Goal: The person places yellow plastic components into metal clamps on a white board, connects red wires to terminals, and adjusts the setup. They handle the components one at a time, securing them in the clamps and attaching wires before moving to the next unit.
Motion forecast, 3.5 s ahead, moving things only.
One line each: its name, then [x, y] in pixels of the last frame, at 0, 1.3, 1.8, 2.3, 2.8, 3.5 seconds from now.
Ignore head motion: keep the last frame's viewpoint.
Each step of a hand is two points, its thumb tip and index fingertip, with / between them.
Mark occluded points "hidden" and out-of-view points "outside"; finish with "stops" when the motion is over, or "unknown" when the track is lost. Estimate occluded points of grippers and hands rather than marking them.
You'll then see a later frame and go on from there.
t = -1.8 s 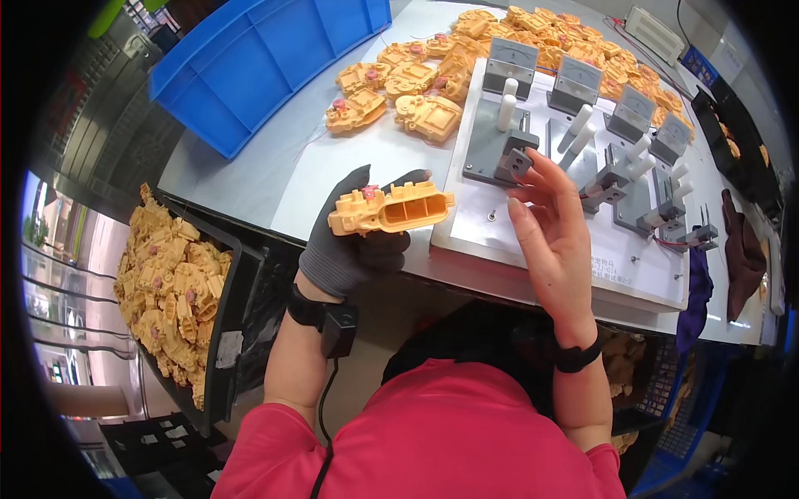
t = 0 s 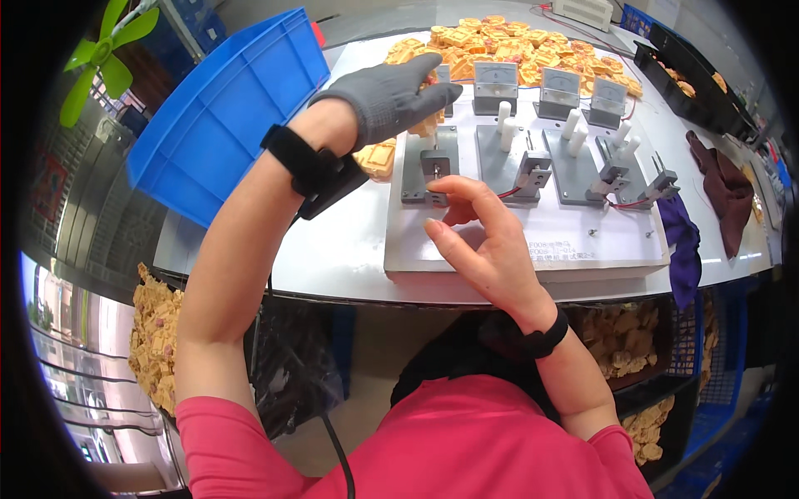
yellow plastic gearbox: [376, 157] [376, 157] [379, 169] [338, 172] [427, 193] [377, 181]
left hand: [457, 93]/[429, 61] [375, 169]/[367, 130] [373, 185]/[381, 152] [317, 181]/[329, 154] [410, 198]/[426, 174] [362, 184]/[430, 170]
right hand: [432, 230]/[435, 188] [438, 226]/[447, 214] [412, 221]/[418, 215] [421, 225]/[426, 202] [457, 240]/[472, 185] [522, 192]/[536, 160]

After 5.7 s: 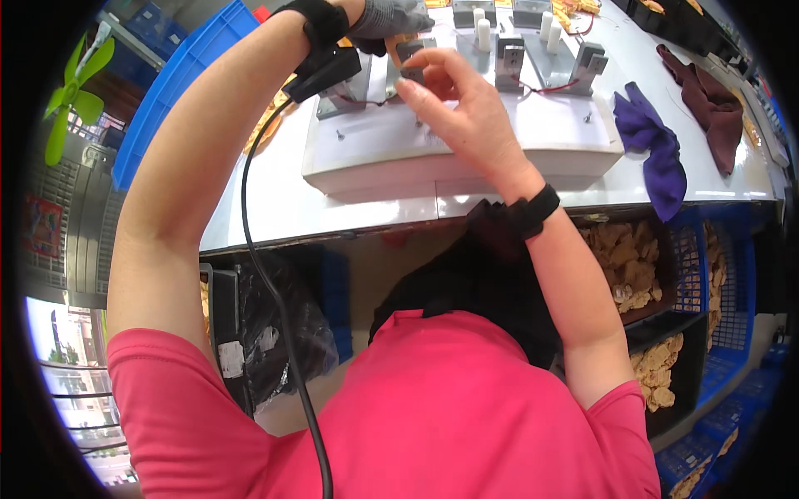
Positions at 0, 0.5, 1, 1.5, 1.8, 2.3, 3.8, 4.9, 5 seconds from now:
yellow plastic gearbox: [401, 47] [411, 33] stops
yellow plastic gearbox: [263, 130] [265, 127] [267, 125] [238, 135] [221, 71] outside outside [497, 32] [497, 46]
left hand: [416, 26]/[414, 11] outside [260, 127]/[251, 117] [238, 141]/[243, 138] [210, 90]/[242, 76] [381, 7]/outside [412, 6]/outside [465, 33]/[528, 27] [459, 35]/[521, 27]
right hand: [403, 95]/[412, 71] [425, 82]/[440, 48] [464, 89]/[476, 87] [439, 92]/[449, 88] [532, 71]/[538, 61] [513, 83]/[525, 53] [510, 86]/[516, 60] [522, 89]/[529, 70] [518, 89]/[523, 70]

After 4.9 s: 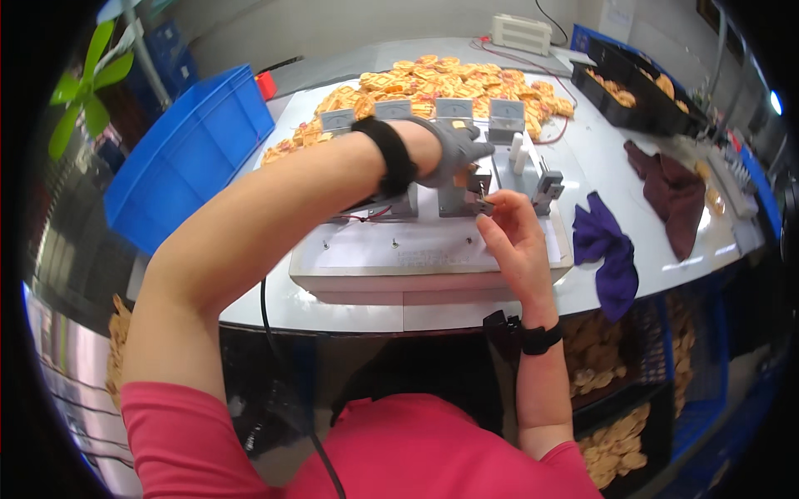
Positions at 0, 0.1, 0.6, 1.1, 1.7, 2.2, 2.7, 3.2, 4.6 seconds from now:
yellow plastic gearbox: [463, 156] [461, 172] [472, 167] stops
left hand: [433, 160]/[492, 149] [427, 164]/[485, 151] [276, 279]/[272, 239] [302, 285]/[303, 254] [319, 291]/[312, 255] [322, 311]/[316, 271] [309, 300]/[299, 262] [314, 298]/[305, 261] [276, 287]/[279, 264]
right hand: [478, 223]/[487, 202] [474, 223]/[481, 201] [503, 216]/[518, 195] [518, 257]/[516, 241] [490, 253]/[488, 240] [499, 261]/[498, 246] [551, 242]/[570, 218] [563, 260]/[577, 240] [566, 263]/[563, 253]

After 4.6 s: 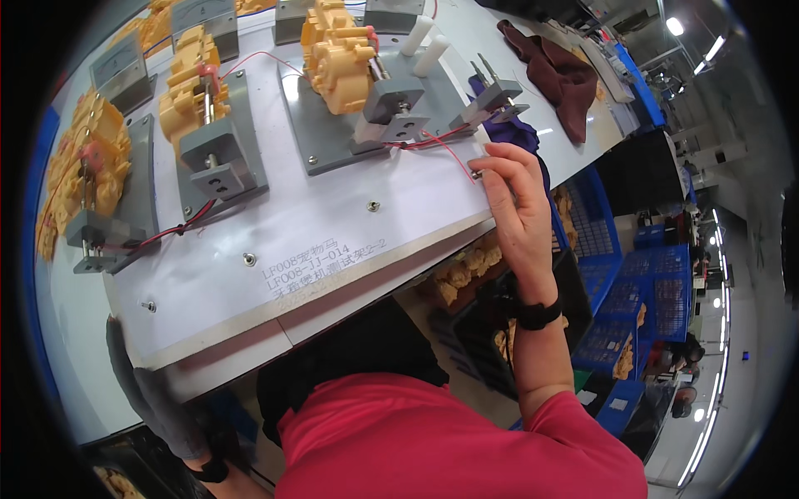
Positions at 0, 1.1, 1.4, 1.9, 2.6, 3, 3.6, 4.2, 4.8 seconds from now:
left hand: [127, 365]/[113, 319] [153, 366]/[122, 317] [158, 358]/[124, 311] [157, 311]/[142, 283] [162, 302]/[148, 287] [161, 297]/[152, 292] [167, 310]/[155, 300] [145, 314]/[135, 287] [138, 308]/[128, 279]
right hand: [487, 177]/[480, 164] [413, 204]/[424, 181] [373, 307]/[391, 279] [281, 247]/[278, 236] [280, 251]/[277, 239] [277, 253]/[274, 239] unknown

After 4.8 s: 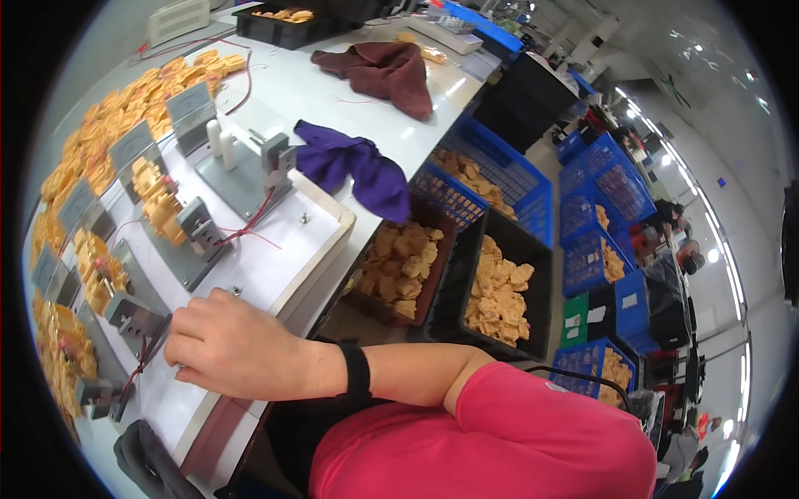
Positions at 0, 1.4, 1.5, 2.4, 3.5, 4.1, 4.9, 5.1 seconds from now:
right hand: [192, 373]/[190, 357] [136, 434]/[97, 383] [136, 435]/[97, 385] [135, 409]/[97, 370] [212, 354]/[201, 339] [195, 363]/[195, 356] stops

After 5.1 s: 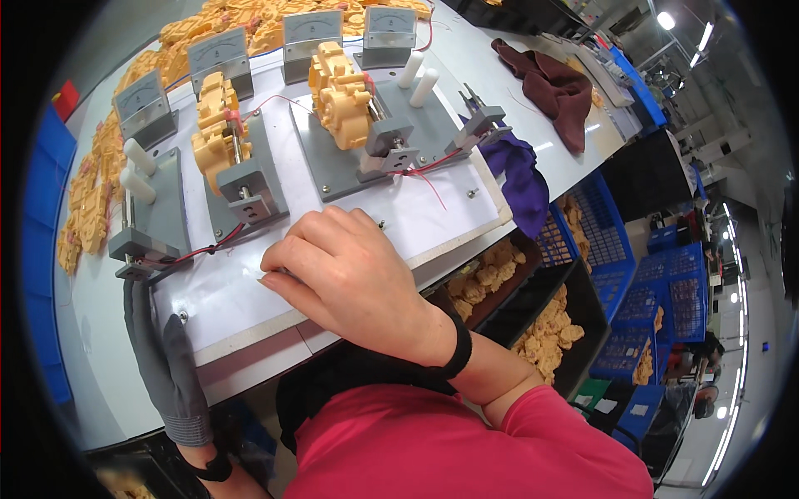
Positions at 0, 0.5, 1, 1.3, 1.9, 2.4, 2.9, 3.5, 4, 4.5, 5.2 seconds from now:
left hand: [166, 323]/[137, 282] [174, 324]/[144, 277] [179, 333]/[146, 285] [177, 336]/[145, 286] [169, 331]/[138, 285] [171, 332]/[141, 282] [169, 332]/[141, 281] [191, 322]/[147, 278] [216, 320]/[158, 265] [218, 326]/[160, 267] [209, 323]/[157, 270]
right hand: [275, 280]/[280, 267] [285, 280]/[293, 277] [289, 285]/[287, 278] [287, 288]/[285, 277] [279, 287]/[278, 271] [281, 289]/[286, 273] [277, 285]/[289, 272] [292, 278]/[300, 268] [336, 263]/[328, 257] [338, 260]/[334, 259] [326, 273]/[328, 239]

